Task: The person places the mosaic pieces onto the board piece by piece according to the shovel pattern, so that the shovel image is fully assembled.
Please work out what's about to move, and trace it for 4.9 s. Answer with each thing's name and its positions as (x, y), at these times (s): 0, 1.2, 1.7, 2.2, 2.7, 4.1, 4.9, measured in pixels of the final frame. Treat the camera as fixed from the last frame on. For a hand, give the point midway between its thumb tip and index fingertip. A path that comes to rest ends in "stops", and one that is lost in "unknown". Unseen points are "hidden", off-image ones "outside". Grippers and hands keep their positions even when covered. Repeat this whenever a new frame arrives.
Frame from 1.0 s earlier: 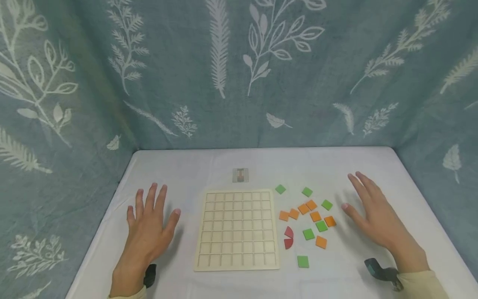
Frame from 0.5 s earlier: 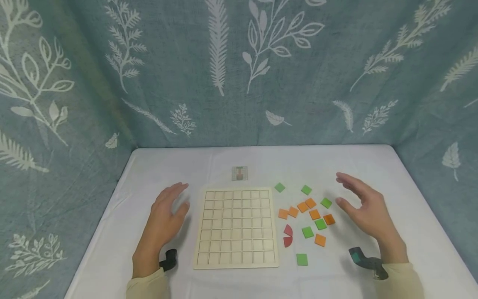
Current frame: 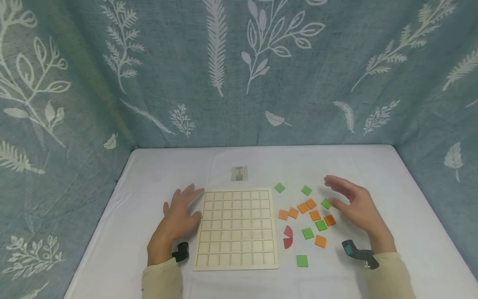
green square tile: (326, 203) (326, 203) (328, 208) (329, 205) (319, 190) (231, 185) (228, 194)
right hand: (314, 188) (319, 201) (317, 203) (320, 201) (310, 188) (224, 182) (220, 190)

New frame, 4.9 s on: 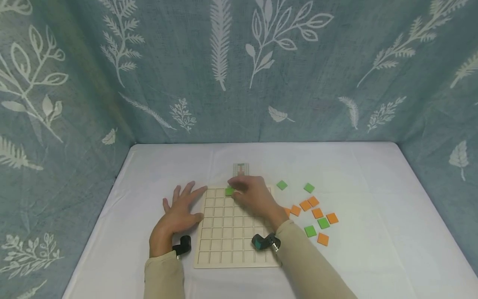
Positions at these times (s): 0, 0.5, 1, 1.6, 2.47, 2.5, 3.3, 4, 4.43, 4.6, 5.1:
orange square tile: (332, 218) (332, 218) (332, 218) (332, 218) (332, 218) (332, 218) (333, 219) (333, 218) (330, 210) (323, 205) (294, 194)
right hand: (222, 187) (220, 188) (231, 188) (280, 200) (319, 209) (319, 210) (322, 213) (323, 212) (320, 206) (314, 202) (287, 190)

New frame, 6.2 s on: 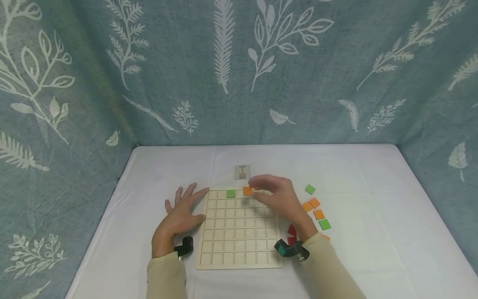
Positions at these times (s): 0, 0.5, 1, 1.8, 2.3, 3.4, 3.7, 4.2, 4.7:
orange square tile: (248, 191) (241, 201) stops
right hand: (241, 187) (234, 196) (233, 198) (233, 198) (246, 207) (319, 232) (321, 235) (316, 236) (316, 237)

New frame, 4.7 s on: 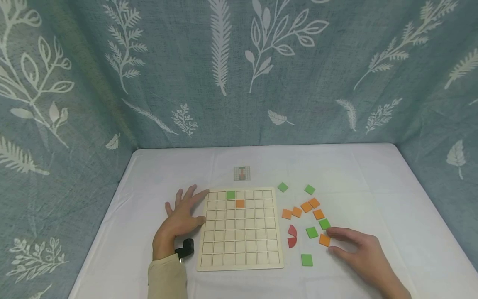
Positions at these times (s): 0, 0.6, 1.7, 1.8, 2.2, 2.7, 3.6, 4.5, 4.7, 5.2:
orange square tile: (325, 240) (326, 240) (305, 218) (301, 216) (283, 209) (263, 205) (242, 211) stops
right hand: (316, 237) (316, 237) (297, 216) (293, 214) (276, 208) (256, 203) (235, 208) stops

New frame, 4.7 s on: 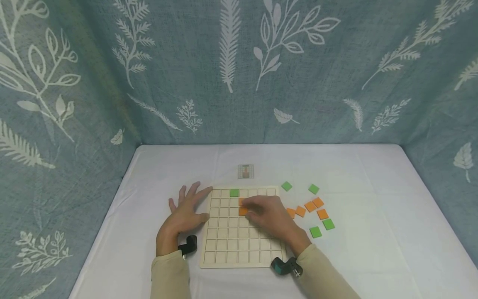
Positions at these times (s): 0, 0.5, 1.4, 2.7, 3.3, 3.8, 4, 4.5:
right hand: (235, 208) (235, 207) (271, 206) (306, 197) (310, 199) (309, 199) (310, 198) (308, 195)

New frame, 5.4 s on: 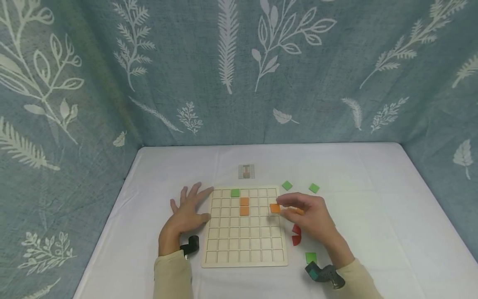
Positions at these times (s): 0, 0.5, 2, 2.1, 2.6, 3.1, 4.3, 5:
orange square tile: (275, 208) (255, 214) (244, 221) stops
right hand: (269, 206) (249, 210) (236, 217) (235, 218) (235, 218) (240, 214) (311, 201) (311, 204)

